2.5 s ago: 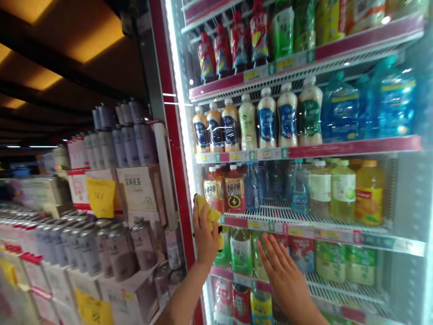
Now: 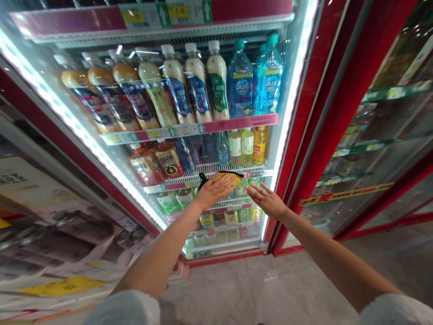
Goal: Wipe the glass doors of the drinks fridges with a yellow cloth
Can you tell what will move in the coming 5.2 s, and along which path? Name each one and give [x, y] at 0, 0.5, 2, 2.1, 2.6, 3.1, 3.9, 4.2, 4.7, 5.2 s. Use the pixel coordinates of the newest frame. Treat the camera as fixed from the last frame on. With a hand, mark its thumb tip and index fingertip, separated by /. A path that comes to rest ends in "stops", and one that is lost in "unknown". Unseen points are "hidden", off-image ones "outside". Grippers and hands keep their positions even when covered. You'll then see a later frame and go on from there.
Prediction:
yellow cloth with black trim: [226, 181] [241, 169] [277, 173] [280, 163] [284, 131] [270, 133] [274, 165] [272, 169] [257, 166] [229, 178]
left hand: [224, 189]/[238, 185] [239, 182]/[252, 178] [281, 179]/[291, 177] [282, 170]/[293, 169] [281, 147]/[297, 142] [268, 147]/[284, 138] [272, 178]/[285, 168] [273, 179]/[283, 171] [255, 179]/[266, 168] [230, 187]/[239, 174]
right hand: [258, 200]/[245, 195] [269, 199]/[256, 193] [287, 204]/[275, 190] [288, 201]/[276, 187] [287, 185]/[276, 170] [288, 186]/[276, 170] [302, 182]/[299, 160] [300, 180]/[296, 158] [289, 175]/[281, 158] [282, 179]/[279, 162]

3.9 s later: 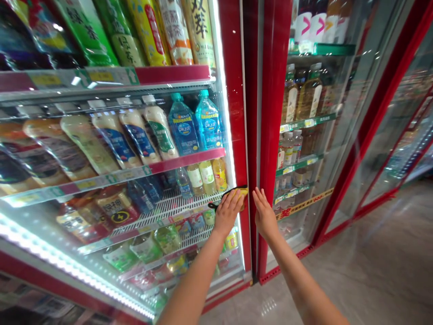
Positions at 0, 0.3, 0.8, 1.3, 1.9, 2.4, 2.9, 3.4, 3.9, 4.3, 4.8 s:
yellow cloth with black trim: [234, 197] [233, 200] [217, 201] [189, 220] [163, 236] [150, 237] [124, 251] [96, 254] [52, 280] [45, 294] [34, 291]
left hand: [234, 210]/[243, 199] [235, 211]/[243, 201] [217, 215]/[225, 203] [192, 229]/[198, 214] [164, 245]/[165, 230] [155, 252]/[157, 236] [127, 263]/[127, 244] [106, 268]/[100, 249] [72, 285]/[44, 268] [57, 290]/[11, 288] [49, 283]/[0, 284]
right hand: [260, 210]/[253, 191] [258, 208]/[250, 188] [248, 205]/[235, 192] [243, 210]/[234, 196] [216, 222]/[203, 210] [187, 233]/[162, 226] [171, 236]/[143, 229] [158, 233]/[129, 224] [127, 249]/[88, 244] [120, 256]/[81, 251] [108, 260]/[62, 259]

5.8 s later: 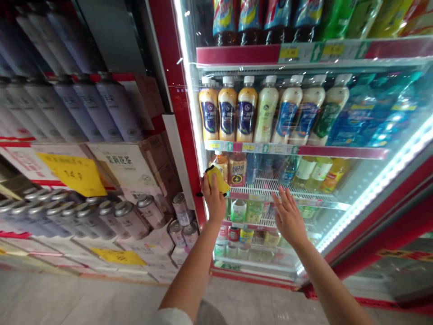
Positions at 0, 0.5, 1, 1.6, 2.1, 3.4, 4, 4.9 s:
yellow cloth with black trim: [216, 180] [240, 181] [258, 175] [284, 183] [309, 187] [366, 194] [379, 191] [373, 177]
left hand: [218, 193]/[217, 177] [242, 192]/[242, 178] [257, 189]/[259, 173] [282, 193]/[291, 179] [307, 197]/[319, 186] [367, 204]/[387, 201] [376, 201]/[391, 196] [366, 191]/[388, 183]
right hand: [278, 209]/[274, 194] [305, 213]/[306, 197] [323, 211]/[326, 196] [334, 212]/[340, 197] [352, 213]/[354, 196] [391, 222]/[397, 203] [429, 212]/outside [410, 201]/[430, 181]

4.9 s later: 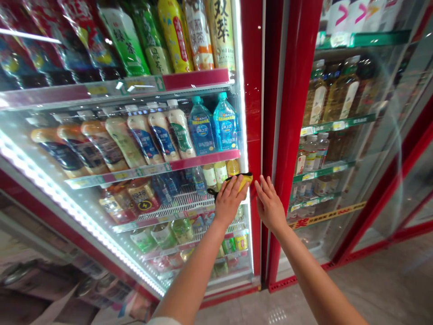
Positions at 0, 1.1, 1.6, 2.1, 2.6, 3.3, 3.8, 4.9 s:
yellow cloth with black trim: [238, 183] [243, 183] [241, 190] [234, 199] [214, 201] [173, 193] [157, 210] [144, 223]
left hand: [237, 196]/[247, 186] [216, 210]/[221, 193] [178, 224]/[178, 208] [156, 235]/[151, 219] [133, 251]/[125, 235] [137, 233]/[124, 217] [138, 229]/[119, 208] [99, 253]/[96, 232]
right hand: [261, 197]/[256, 181] [239, 195]/[237, 183] [236, 197]/[227, 190] [229, 204]/[218, 199] [208, 209]/[194, 206] [175, 206]/[160, 199] [158, 219]/[141, 215] [134, 240]/[119, 239]

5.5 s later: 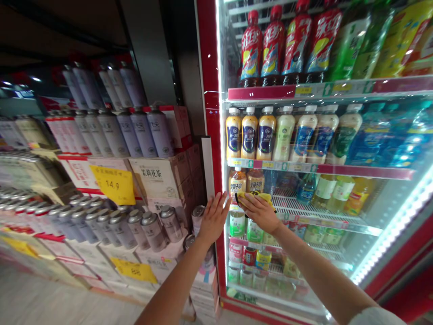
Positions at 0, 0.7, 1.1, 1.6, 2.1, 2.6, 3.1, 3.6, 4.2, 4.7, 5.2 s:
yellow cloth with black trim: [254, 200] [234, 184] [231, 168] [215, 151] [222, 192] [225, 212] [226, 212] [220, 159] [233, 136] [234, 175] [231, 182]
left hand: [223, 213]/[231, 198] [210, 214]/[211, 196] [209, 212]/[208, 192] [209, 208]/[209, 190] [212, 227]/[214, 212] [213, 246]/[215, 230] [210, 243]/[212, 226] [211, 205]/[211, 188] [209, 189]/[208, 169] [210, 198]/[213, 180] [208, 199]/[210, 181]
right hand: [246, 207]/[237, 201] [225, 195]/[216, 190] [225, 178]/[213, 170] [212, 163]/[199, 159] [217, 202]/[205, 200] [220, 225]/[210, 223] [220, 225]/[211, 223] [215, 173]/[202, 169] [222, 146]/[212, 140] [222, 183]/[213, 181] [222, 193]/[215, 190]

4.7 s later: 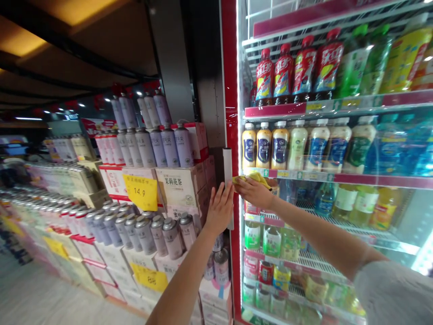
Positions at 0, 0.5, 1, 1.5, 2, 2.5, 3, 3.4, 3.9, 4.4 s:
yellow cloth with black trim: [252, 182] [249, 189] [253, 175] [273, 177] [293, 184] [303, 186] [318, 186] [331, 189] [365, 190] [413, 179]
left hand: [231, 203]/[234, 186] [229, 204]/[231, 186] [235, 200]/[237, 184] [244, 199]/[246, 183] [252, 200]/[257, 183] [267, 203]/[272, 186] [283, 202]/[290, 184] [293, 200]/[301, 182] [317, 205]/[330, 186] [339, 209]/[356, 189]
right hand: [241, 190]/[233, 188] [241, 199]/[234, 197] [244, 187]/[236, 180] [259, 186]/[252, 177] [276, 188]/[269, 178] [292, 190]/[283, 181] [307, 196]/[297, 187] [318, 199]/[307, 193] [349, 198]/[338, 189] [394, 186]/[385, 171]

